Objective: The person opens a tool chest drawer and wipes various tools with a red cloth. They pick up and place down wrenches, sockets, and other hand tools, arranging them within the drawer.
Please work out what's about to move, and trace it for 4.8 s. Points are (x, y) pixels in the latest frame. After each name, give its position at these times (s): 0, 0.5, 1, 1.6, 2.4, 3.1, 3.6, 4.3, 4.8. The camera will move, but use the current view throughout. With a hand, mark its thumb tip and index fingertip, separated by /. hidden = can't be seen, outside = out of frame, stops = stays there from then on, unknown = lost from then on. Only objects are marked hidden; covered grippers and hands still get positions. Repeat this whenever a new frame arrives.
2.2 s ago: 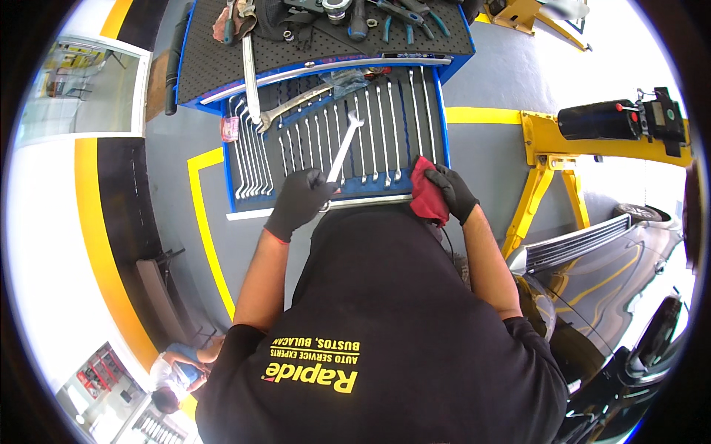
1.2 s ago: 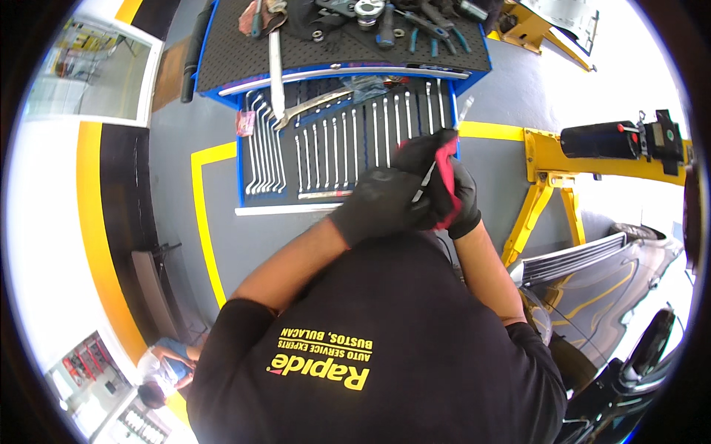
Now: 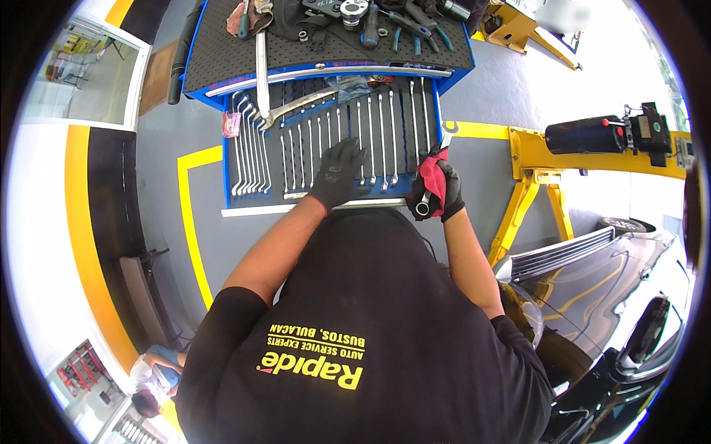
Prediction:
red and black cloth: (431, 181) (420, 178) (420, 177) (421, 179) (422, 178) (417, 176) (418, 177) (436, 181) (431, 183)
silver combination wrench: (393, 135) (393, 135) (356, 119) (402, 129) stops
silver combination wrench: (382, 138) (382, 138) (382, 138) (382, 138) (382, 138) (358, 118) (385, 127) (392, 132) (389, 123)
left hand: (366, 188)/(364, 151) (370, 180)/(376, 171) (323, 150)/(329, 142) (365, 184)/(370, 156) (374, 181)/(390, 169) (345, 143)/(347, 129) (377, 160)/(378, 145) (391, 170)/(395, 149) (395, 162)/(404, 139)
right hand: (440, 161)/(425, 158) (427, 160)/(413, 157) (433, 158)/(415, 148) (432, 159)/(414, 153) (435, 159)/(416, 154) (428, 156)/(410, 152) (427, 158)/(406, 156) (449, 162)/(435, 156) (441, 163)/(430, 163)

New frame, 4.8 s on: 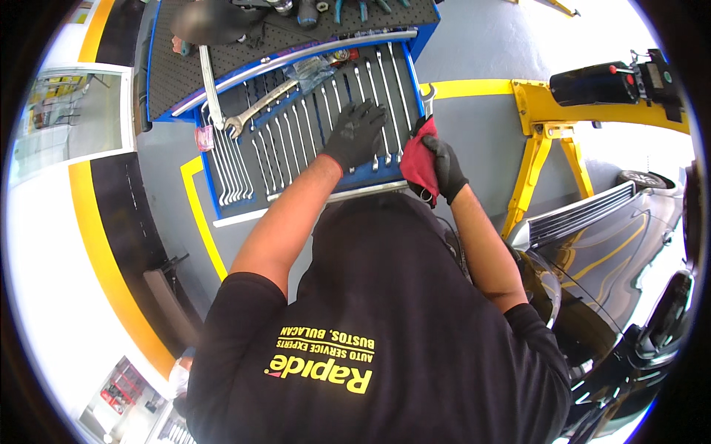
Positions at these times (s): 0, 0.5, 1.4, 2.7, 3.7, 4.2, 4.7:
red and black cloth: (419, 161) (414, 172) (412, 164) (368, 145) (364, 144) (384, 172) (369, 165)
large silver combination wrench: (428, 144) (408, 138) (407, 141) (344, 117) (327, 121) (335, 90) (335, 90)
left hand: (377, 143)/(384, 116) (387, 135)/(386, 109) (370, 166)/(370, 132) (309, 156)/(289, 133) stops
right hand: (427, 138)/(415, 139) (420, 148)/(416, 154) (415, 144)/(413, 140) (364, 132)/(372, 111) (366, 137)/(368, 120) (373, 159)/(374, 144) (369, 166)/(371, 138)

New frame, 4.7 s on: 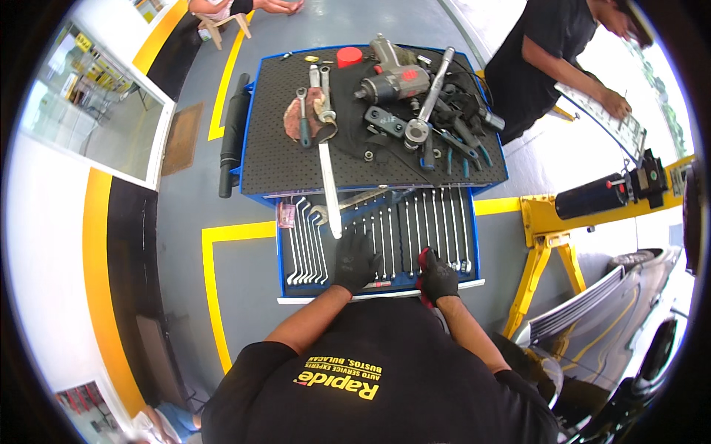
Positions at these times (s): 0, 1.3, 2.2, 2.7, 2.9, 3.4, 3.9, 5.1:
red and black cloth: (424, 273) (424, 241) (432, 140) (491, 121) (513, 133) (501, 208) (473, 297) (566, 216)
blue wrench drawer: (375, 241) (382, 228) (402, 227) stops
large chrome ratchet wrench: (432, 94) (432, 94) (440, 83) (506, 76) (544, 91) (609, 240) (521, 237) (539, 197)
large chrome socket: (412, 142) (412, 142) (418, 133) (498, 73) (543, 93) (604, 280) (476, 253) (214, 189)
left hand: (380, 255)/(368, 232) (404, 233)/(394, 209) (421, 140)/(405, 125) (505, 95)/(490, 57) (538, 114)/(537, 66) (617, 260)/(633, 236) (501, 228)/(505, 202) (190, 185)/(202, 173)
right hand: (425, 274)/(429, 252) (426, 233)/(425, 208) (425, 128)/(416, 115) (483, 85)/(482, 61) (508, 100)/(514, 66) (572, 198)/(570, 159) (468, 272)/(479, 202) (570, 190)/(596, 167)

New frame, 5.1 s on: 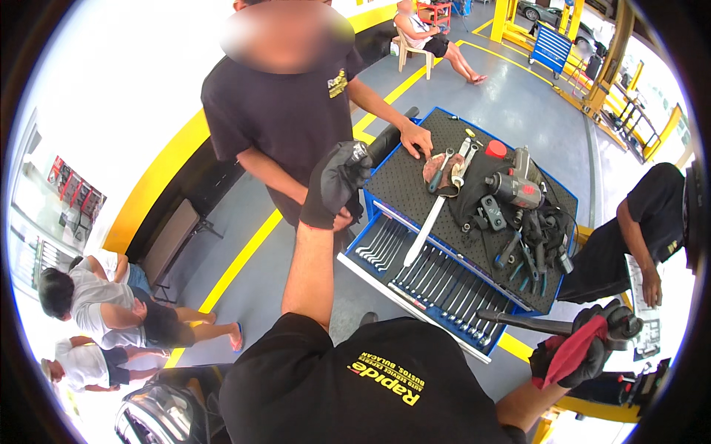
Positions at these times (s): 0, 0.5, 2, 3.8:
red and black cloth: (571, 351) (578, 373) (497, 234) (502, 302)
large chrome ratchet wrench: (561, 327) (577, 343) (530, 212) (525, 202)
large chrome socket: (358, 164) (435, 217) (455, 214) (489, 291)
left hand: (345, 148)/(358, 148) (439, 224)/(437, 213) (402, 290)/(398, 275) (491, 294)/(499, 280)
right hand: (586, 331)/(615, 322) (610, 354)/(628, 328) (505, 235)/(500, 223) (507, 292)/(502, 279)

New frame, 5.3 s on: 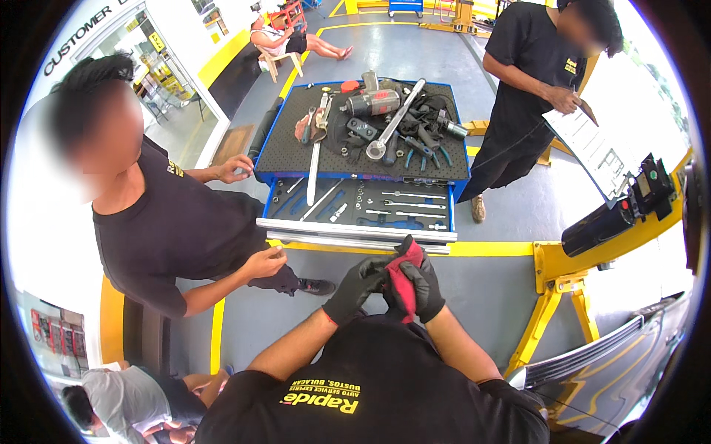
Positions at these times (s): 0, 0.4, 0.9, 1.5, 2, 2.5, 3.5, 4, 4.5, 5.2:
red and black cloth: (404, 277) (393, 279) (362, 287) (368, 291) (350, 287) (359, 270) (430, 260) (383, 259) (406, 237) (415, 201)
large chrome socket: (383, 280) hidden hidden hidden hidden hidden (383, 234) hidden hidden (325, 228)
blue socket drawer: (361, 206) (361, 206) (361, 206) (361, 206) (361, 206) (361, 206) (361, 206) (361, 206) (361, 206) (360, 187)
left hand: (382, 273)/(389, 265) (375, 270)/(385, 259) (371, 279)/(377, 262) (373, 282)/(373, 258) (357, 272)/(354, 254) (368, 245)/(363, 228) (395, 245)/(399, 232) (375, 253)/(383, 236) (325, 223)/(322, 224) (326, 231)/(322, 226)
right hand: (409, 260)/(404, 245) (401, 261)/(395, 245) (371, 283)/(371, 251) (374, 278)/(371, 249) (354, 288)/(355, 247) (364, 266)/(377, 225) (435, 250)/(430, 239) (395, 242)/(395, 248) (430, 230)/(412, 223) (421, 190)/(413, 184)

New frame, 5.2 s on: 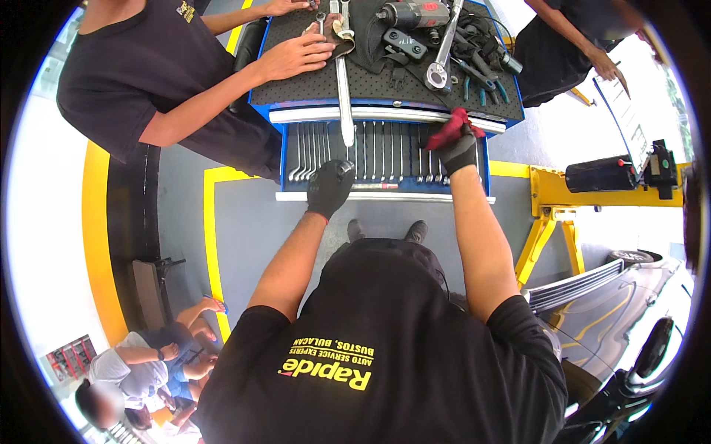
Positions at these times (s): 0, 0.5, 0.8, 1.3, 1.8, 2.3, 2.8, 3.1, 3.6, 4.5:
red and black cloth: (451, 131) (455, 170) (458, 231) (502, 253) (468, 228) (469, 225) (465, 227) (464, 225) (472, 218) (469, 194)
large chrome socket: (345, 168) (309, 187) (304, 169) (320, 205) (315, 107) (321, 104) hidden hidden hidden hidden
blue socket drawer: (387, 114) (383, 133) (382, 164) (383, 182) (387, 177) (387, 177) (387, 177) (387, 177) (388, 187) (383, 190)
left hand: (351, 173)/(342, 166) (317, 193)/(306, 180) (313, 174)/(305, 164) (330, 209)/(322, 199) (325, 115)/(311, 106) (329, 108)/(319, 104) (326, 108)/(320, 106) (330, 117)/(323, 106) (345, 209)/(334, 181) (328, 204)/(318, 184)
right hand: (459, 119)/(447, 111) (475, 158)/(456, 150) (476, 214)/(458, 215) (505, 241)/(522, 234) (468, 228)/(479, 214) (468, 227)/(478, 214) (465, 231)/(475, 218) (465, 228)/(475, 215) (469, 220)/(481, 207) (468, 203)/(478, 182)

